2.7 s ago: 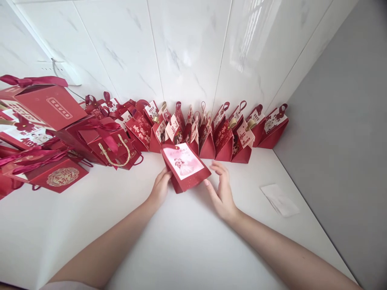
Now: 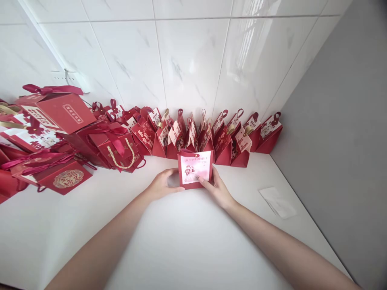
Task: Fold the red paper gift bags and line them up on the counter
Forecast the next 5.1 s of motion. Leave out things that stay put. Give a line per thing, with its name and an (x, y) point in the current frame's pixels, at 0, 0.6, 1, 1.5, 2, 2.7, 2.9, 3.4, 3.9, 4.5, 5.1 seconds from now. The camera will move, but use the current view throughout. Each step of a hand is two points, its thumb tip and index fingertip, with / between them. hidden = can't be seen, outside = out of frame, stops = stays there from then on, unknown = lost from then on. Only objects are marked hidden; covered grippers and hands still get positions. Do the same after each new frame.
red gift bag with pink card: (195, 169) (188, 173) (187, 173) (189, 170) (190, 179) (193, 180) (193, 181) (192, 185) (191, 185) (190, 173) (194, 185)
left hand: (183, 187)/(182, 169) (182, 187)/(185, 175) (179, 194)/(185, 178) (177, 172)/(185, 174) (176, 172)/(177, 182) (192, 194)/(193, 174) (192, 193)/(194, 175) (189, 199)/(195, 177) (183, 180)/(187, 178) (187, 183)/(182, 161) (181, 182)/(191, 171)

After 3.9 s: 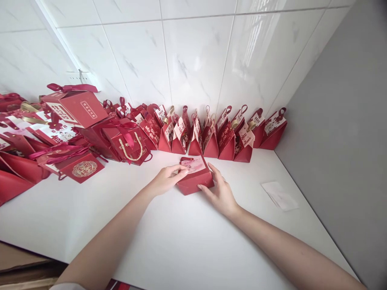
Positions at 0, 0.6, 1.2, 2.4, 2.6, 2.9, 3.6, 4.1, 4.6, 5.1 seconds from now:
red gift bag with pink card: (194, 175) (193, 164) (196, 174) (191, 167) (190, 169) (190, 168) (195, 167) (196, 168) (190, 174) (190, 173)
left hand: (187, 170)/(191, 169) (191, 174)/(186, 154) (185, 172)/(194, 163) (179, 166)/(182, 162) (167, 147)/(172, 143) (193, 145)/(196, 141) (198, 151)/(197, 159) (198, 153)/(201, 158) (202, 168)/(189, 167) (202, 166)/(187, 165)
right hand: (201, 185)/(209, 163) (206, 186)/(200, 177) (203, 183)/(211, 160) (205, 175)/(207, 178) (217, 155)/(216, 148) (207, 147)/(198, 146) (213, 159)/(213, 154) (218, 156)/(212, 156) (211, 164)/(207, 164) (211, 164)/(207, 162)

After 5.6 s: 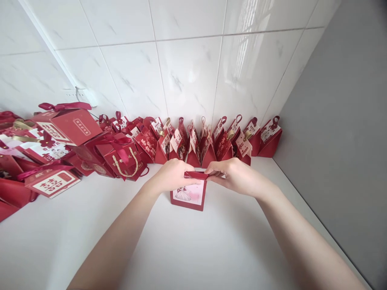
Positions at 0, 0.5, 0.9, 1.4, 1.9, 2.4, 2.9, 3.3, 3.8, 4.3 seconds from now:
red gift bag with pink card: (189, 191) (189, 190) (188, 187) (190, 189) (193, 191) (194, 192) (194, 191) (196, 187) (197, 185) (196, 183)
left hand: (202, 181)/(185, 182) (202, 181)/(185, 181) (187, 175)/(188, 172) (189, 174)/(191, 178) (191, 174)/(192, 182) (191, 173)/(193, 181) (192, 177)/(190, 178) (193, 174)/(191, 179) (183, 172)/(185, 172) (181, 170)/(184, 169)
right hand: (211, 179)/(209, 180) (211, 181)/(213, 181) (210, 174)/(211, 177) (204, 173)/(202, 178) (198, 180)/(197, 177) (201, 177)/(198, 180) (200, 180)/(196, 178) (201, 176)/(198, 178) (214, 174)/(209, 174) (214, 172)/(208, 171)

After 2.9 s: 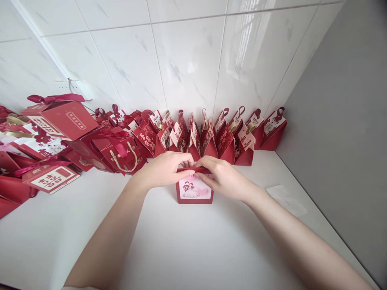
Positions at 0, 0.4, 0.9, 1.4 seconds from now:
red gift bag with pink card: (195, 186) (197, 182) (197, 179) (197, 177)
left hand: (192, 172)/(190, 172) (193, 168)/(191, 173) (183, 166)/(185, 167) (181, 164)/(184, 163)
right hand: (200, 175)/(197, 172) (202, 171)/(198, 172) (215, 168)/(209, 168) (215, 166)/(209, 165)

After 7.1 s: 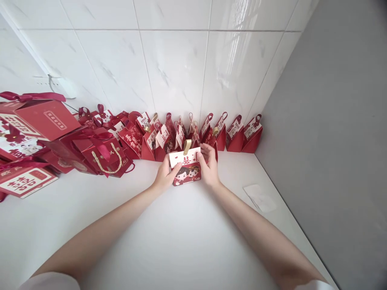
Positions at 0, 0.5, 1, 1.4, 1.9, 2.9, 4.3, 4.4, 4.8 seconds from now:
left hand: (181, 163)/(177, 153) (172, 164)/(180, 163) (179, 169)/(180, 166) (180, 170)/(182, 166) (181, 170)/(183, 167) (170, 164)/(181, 165) stops
right hand: (201, 154)/(203, 145) (195, 167)/(193, 164) (198, 168)/(193, 167) (244, 157)/(251, 153) (219, 162)/(221, 155) (197, 172)/(194, 164) stops

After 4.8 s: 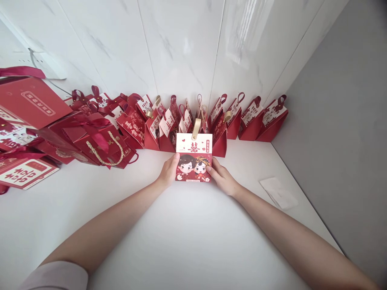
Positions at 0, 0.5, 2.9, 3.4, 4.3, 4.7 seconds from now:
red cartoon couple gift bag with gold loop: (194, 157) (194, 157) (195, 166) (187, 163) (194, 161) (194, 161)
left hand: (178, 153)/(188, 154) (177, 153)/(188, 154) (188, 169)/(193, 152) (172, 169)/(194, 157) (184, 157)/(188, 157) (182, 157)/(188, 158)
right hand: (207, 166)/(203, 157) (207, 166)/(203, 156) (207, 186)/(199, 156) (207, 176)/(201, 154) (201, 178)/(202, 156) (201, 178)/(202, 157)

